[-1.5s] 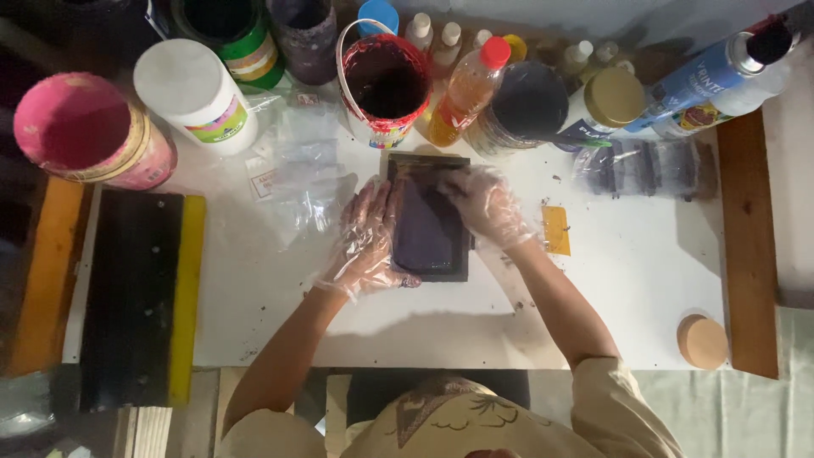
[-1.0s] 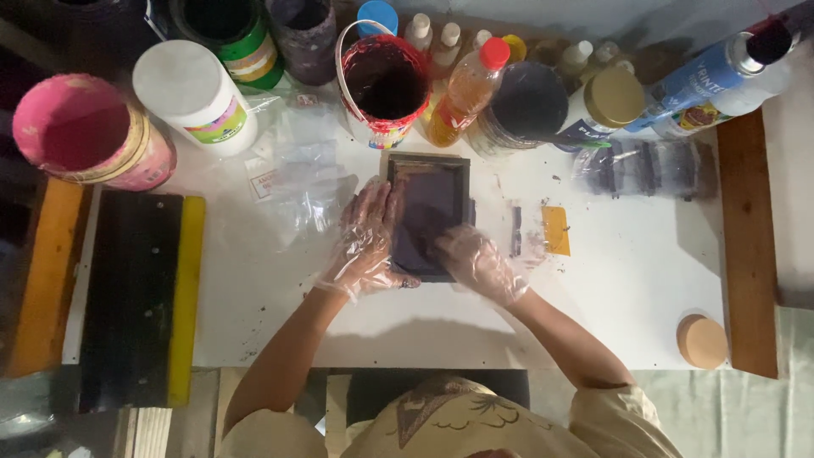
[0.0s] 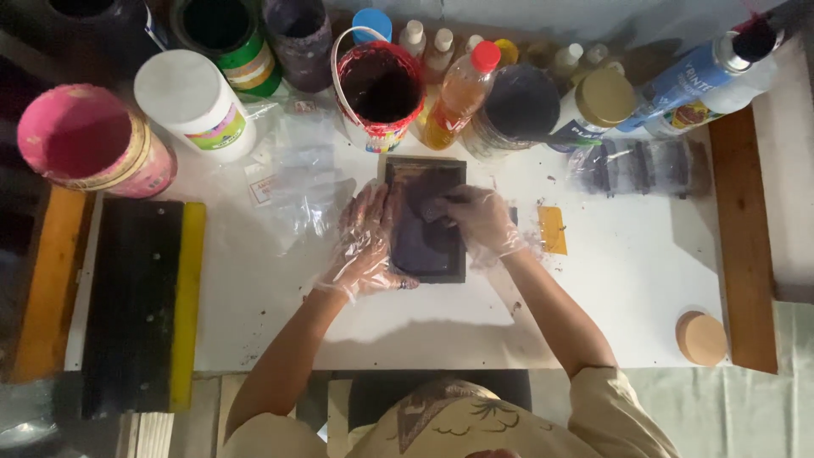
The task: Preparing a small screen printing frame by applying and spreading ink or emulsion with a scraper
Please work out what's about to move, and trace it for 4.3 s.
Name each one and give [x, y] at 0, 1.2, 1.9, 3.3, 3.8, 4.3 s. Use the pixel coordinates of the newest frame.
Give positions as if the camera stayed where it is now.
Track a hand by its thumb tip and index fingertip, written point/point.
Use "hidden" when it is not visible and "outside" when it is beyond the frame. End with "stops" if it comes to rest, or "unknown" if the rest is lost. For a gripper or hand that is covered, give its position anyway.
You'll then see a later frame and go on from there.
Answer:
small ink-covered scraper: [436, 209] [428, 247] [415, 230] [441, 204] [436, 245] [429, 225]
left hand: [387, 219]/[396, 197] [392, 222]/[398, 195] [392, 217]/[405, 191] [394, 230]/[408, 192] stops
right hand: [430, 202]/[439, 198] [433, 269]/[431, 256] [424, 239]/[416, 223] [432, 206]/[426, 192] [459, 244]/[444, 236] [442, 241]/[442, 228]

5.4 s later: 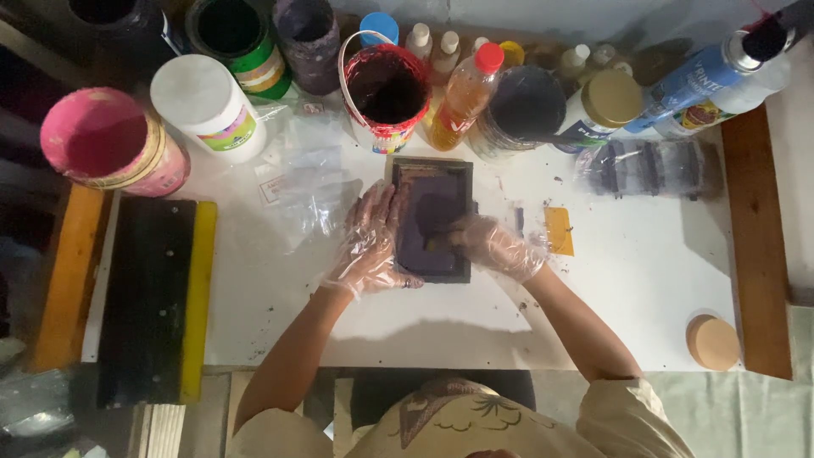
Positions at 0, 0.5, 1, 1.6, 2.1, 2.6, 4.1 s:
small ink-covered scraper: [439, 240] [446, 196] [436, 241] [441, 201] [438, 251] [440, 191] [441, 262]
left hand: [410, 243]/[403, 194] [400, 221]/[408, 194] [419, 283]/[399, 196] [414, 261]/[400, 195] [405, 237]/[399, 196] [393, 217]/[401, 197] [405, 214]/[410, 188]
right hand: [451, 247]/[439, 243] [442, 204]/[444, 189] [451, 257]/[447, 246] [441, 207]/[447, 199] [440, 261]/[440, 254] [440, 202]/[446, 191] [434, 268]/[441, 263]

